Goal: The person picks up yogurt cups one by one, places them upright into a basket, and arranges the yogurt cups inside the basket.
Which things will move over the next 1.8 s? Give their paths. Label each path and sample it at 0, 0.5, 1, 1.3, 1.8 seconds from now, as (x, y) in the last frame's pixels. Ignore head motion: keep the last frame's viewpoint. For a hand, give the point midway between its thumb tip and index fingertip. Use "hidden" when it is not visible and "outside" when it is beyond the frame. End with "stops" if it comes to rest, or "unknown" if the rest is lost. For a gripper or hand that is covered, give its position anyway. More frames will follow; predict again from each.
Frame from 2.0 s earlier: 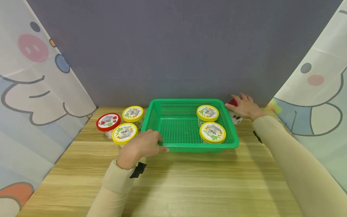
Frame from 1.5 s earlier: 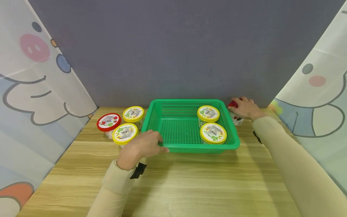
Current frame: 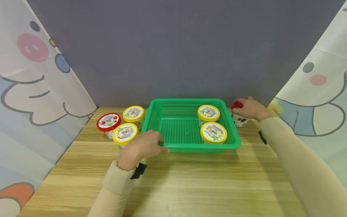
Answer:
yogurt cup with magenta domed lid: (240, 114) (240, 109) (240, 105) (238, 102) (239, 97)
left hand: (161, 155) (162, 156) (163, 155) (164, 154) (165, 148)
right hand: (236, 106) (236, 100) (236, 94) (235, 91) (235, 86)

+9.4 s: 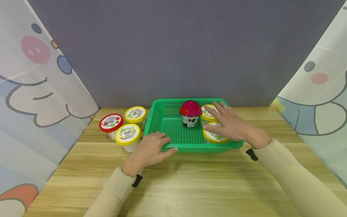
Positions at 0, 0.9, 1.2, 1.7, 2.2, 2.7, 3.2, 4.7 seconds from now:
left hand: (171, 151) (171, 151) (171, 151) (171, 151) (170, 151) (169, 151) (171, 145) (147, 135)
right hand: (206, 117) (212, 136) (213, 139) (216, 150) stops

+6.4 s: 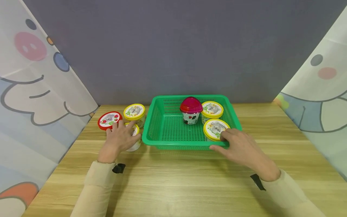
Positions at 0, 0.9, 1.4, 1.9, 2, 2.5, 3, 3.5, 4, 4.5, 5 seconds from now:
yogurt cup with yellow lid: (129, 136) (130, 133) (129, 128) (131, 121) (132, 120) (138, 116) (150, 115) (160, 114) (169, 116) (176, 119) (181, 122)
left hand: (135, 128) (134, 126) (132, 119) (136, 111) (136, 110) (144, 106) (156, 107) (168, 108) (178, 111) (186, 115) (191, 118)

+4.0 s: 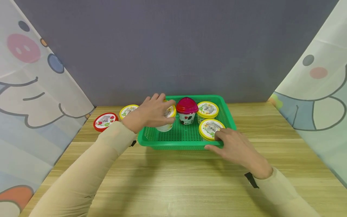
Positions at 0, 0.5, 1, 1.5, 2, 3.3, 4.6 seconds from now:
yogurt cup with yellow lid: (164, 116) (171, 120) (176, 123) (181, 126) (185, 129) stops
left hand: (173, 111) (182, 115) (186, 119) (193, 122) (197, 125) (200, 130) (183, 117)

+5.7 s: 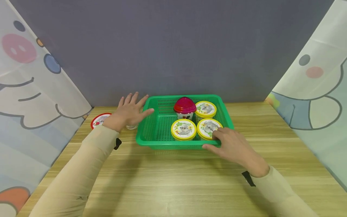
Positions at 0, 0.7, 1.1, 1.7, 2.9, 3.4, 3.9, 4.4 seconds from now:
yogurt cup with yellow lid: (130, 119) (130, 119) (130, 117) (130, 117) (130, 117) (132, 115) (132, 114) (130, 109)
left hand: (148, 101) (134, 100) (136, 105) (136, 109) (136, 109) (138, 107) (136, 105) (134, 100)

